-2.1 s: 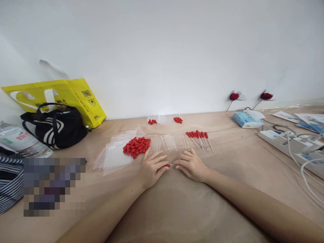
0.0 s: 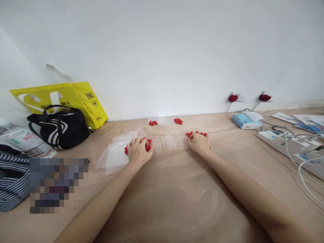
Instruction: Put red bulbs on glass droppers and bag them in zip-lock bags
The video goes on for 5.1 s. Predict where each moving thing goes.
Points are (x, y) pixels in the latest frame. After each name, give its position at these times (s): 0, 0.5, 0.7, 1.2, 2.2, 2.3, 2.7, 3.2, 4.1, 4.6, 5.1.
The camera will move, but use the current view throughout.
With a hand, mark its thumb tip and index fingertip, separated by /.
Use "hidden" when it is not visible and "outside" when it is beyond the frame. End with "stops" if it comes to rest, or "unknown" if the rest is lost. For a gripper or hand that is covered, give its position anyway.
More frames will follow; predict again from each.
red rubber bulb: hidden hidden (163, 156) (164, 166) (163, 162) (163, 162) (164, 165) (167, 168) (167, 166) (196, 131) hidden
glass dropper tube: hidden hidden hidden (176, 163) (173, 162) (172, 163) (173, 166) (173, 168) (173, 165) (201, 138) hidden
left hand: (153, 147)/(148, 148) (151, 144)/(149, 146) (161, 158)/(160, 157) (165, 168)/(167, 163) (165, 163)/(167, 163) (165, 163)/(166, 163) (166, 165)/(167, 167) (169, 169)/(171, 170) (167, 167)/(170, 164) (165, 166)/(167, 155) (162, 160)/(161, 159)
right hand: (191, 139)/(192, 141) (188, 141)/(188, 142) (188, 139)/(188, 140) (182, 162)/(184, 163) (176, 165)/(175, 166) (176, 166)/(175, 168) (176, 168)/(176, 170) (177, 167)/(176, 169) (177, 167)/(176, 166) (198, 137)/(199, 140) (194, 140)/(194, 142)

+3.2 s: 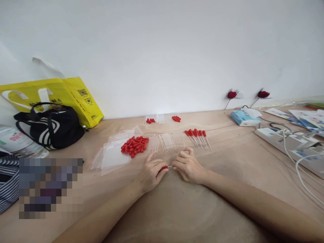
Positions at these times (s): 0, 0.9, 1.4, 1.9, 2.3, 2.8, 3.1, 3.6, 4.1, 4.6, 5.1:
red rubber bulb: (165, 167) (165, 165) (194, 129) hidden hidden hidden hidden hidden hidden hidden hidden
glass dropper tube: (171, 167) (171, 164) (199, 136) hidden hidden hidden hidden hidden hidden hidden hidden
red rubber bulb: hidden hidden hidden hidden hidden hidden (159, 156) (165, 165) (162, 163) (164, 166) (166, 169)
glass dropper tube: hidden hidden hidden hidden hidden hidden (177, 143) (174, 164) (172, 163) (172, 166) (173, 168)
left hand: (167, 168)/(168, 170) (164, 167)/(168, 164) (163, 165)/(165, 154) (159, 159)/(159, 158) (143, 142)/(140, 141) (137, 141)/(137, 143) (157, 156)/(157, 158) (164, 165)/(167, 165) (165, 164)/(166, 163) (167, 167)/(168, 169) (169, 169)/(170, 170)
right hand: (175, 166)/(174, 168) (175, 166)/(174, 165) (196, 135)/(197, 138) (192, 138)/(192, 140) (184, 138)/(186, 140) (184, 137)/(186, 139) (181, 145)/(180, 146) (179, 165)/(177, 166) (178, 166)/(175, 167) (179, 166)/(177, 168) (177, 167)/(175, 169)

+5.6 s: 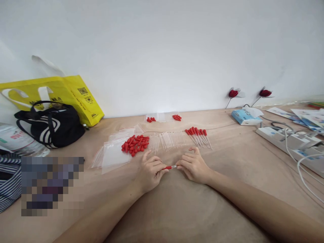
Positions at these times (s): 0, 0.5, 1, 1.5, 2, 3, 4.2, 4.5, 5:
red rubber bulb: (168, 167) (166, 167) (196, 126) (204, 132) hidden hidden hidden hidden hidden
glass dropper tube: (175, 167) (174, 166) (200, 134) (207, 138) hidden hidden hidden hidden hidden
glass dropper tube: hidden hidden hidden hidden hidden (176, 158) (170, 163) (172, 164) (172, 166)
left hand: (168, 169)/(168, 171) (168, 169)/(169, 169) (165, 165)/(167, 154) (165, 166)/(166, 160) (151, 153)/(151, 153) (165, 165)/(166, 163) (164, 163)/(166, 165) (166, 166)/(168, 169) (167, 167)/(168, 171)
right hand: (179, 166)/(178, 167) (178, 168)/(176, 167) (200, 134)/(199, 137) (202, 136)/(202, 137) (182, 136)/(185, 138) (182, 161)/(178, 159) (178, 165)/(173, 166) (179, 164)/(176, 166) (176, 165)/(175, 168)

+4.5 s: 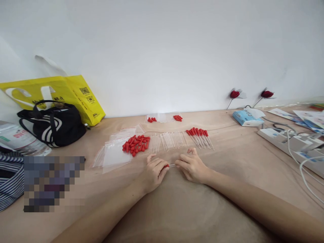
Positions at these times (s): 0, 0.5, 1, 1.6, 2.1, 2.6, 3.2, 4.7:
red rubber bulb: (167, 165) (167, 167) (166, 162) (186, 131) stops
glass dropper tube: (173, 165) (173, 166) (172, 162) (191, 137) hidden hidden (190, 140) (190, 140)
red rubber bulb: hidden hidden hidden hidden hidden hidden (142, 132) (163, 160)
glass dropper tube: hidden hidden hidden hidden hidden hidden (180, 152) (172, 160)
left hand: (167, 167)/(169, 169) (168, 168)/(169, 171) (166, 163)/(169, 159) (162, 162)/(164, 156) (162, 161)/(163, 158) (140, 136)/(142, 136) (142, 135)/(144, 135) (165, 161)/(167, 160)
right hand: (180, 164)/(177, 166) (177, 166)/(176, 168) (177, 164)/(176, 164) (191, 136)/(191, 136) (186, 136)/(188, 138) (186, 136)/(187, 139) (186, 155)/(183, 154) (178, 165)/(174, 164)

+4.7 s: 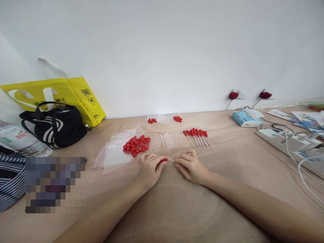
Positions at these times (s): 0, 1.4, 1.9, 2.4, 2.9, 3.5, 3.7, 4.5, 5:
red rubber bulb: (164, 161) (167, 160) (191, 132) hidden hidden hidden hidden hidden hidden
red rubber bulb: hidden hidden hidden hidden hidden hidden (142, 137) (166, 163) (165, 160)
glass dropper tube: hidden hidden hidden hidden hidden hidden (185, 138) (175, 160) (174, 161)
left hand: (165, 161)/(167, 160) (166, 162)/(167, 157) (162, 163)/(164, 158) (162, 162)/(163, 159) (159, 158)/(160, 157) (139, 138)/(142, 139) (140, 138)/(141, 140) (166, 164)/(169, 162) (165, 162)/(168, 162)
right hand: (179, 165)/(174, 164) (178, 161)/(177, 161) (191, 137)/(192, 137) (186, 137)/(187, 139) (182, 138)/(184, 140) (186, 139)/(188, 141) (189, 141)/(191, 143) (182, 162)/(180, 163) (181, 164)/(178, 165)

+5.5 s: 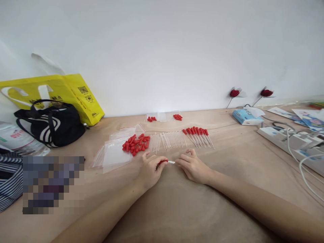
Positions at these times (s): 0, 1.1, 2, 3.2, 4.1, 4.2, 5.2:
red rubber bulb: hidden hidden hidden (142, 138) (164, 161) (165, 162) (168, 167)
glass dropper tube: hidden hidden hidden (184, 144) (175, 161) (176, 161) (175, 166)
left hand: (167, 161)/(168, 163) (169, 165)/(167, 166) (164, 161)/(165, 158) (147, 137)/(146, 139) (166, 163)/(167, 162) (166, 163)/(167, 162) (171, 167)/(172, 170)
right hand: (181, 164)/(176, 166) (178, 164)/(177, 164) (188, 135)/(188, 137) (187, 149)/(189, 151) (182, 163)/(180, 164) (182, 163)/(180, 164) (181, 165)/(177, 168)

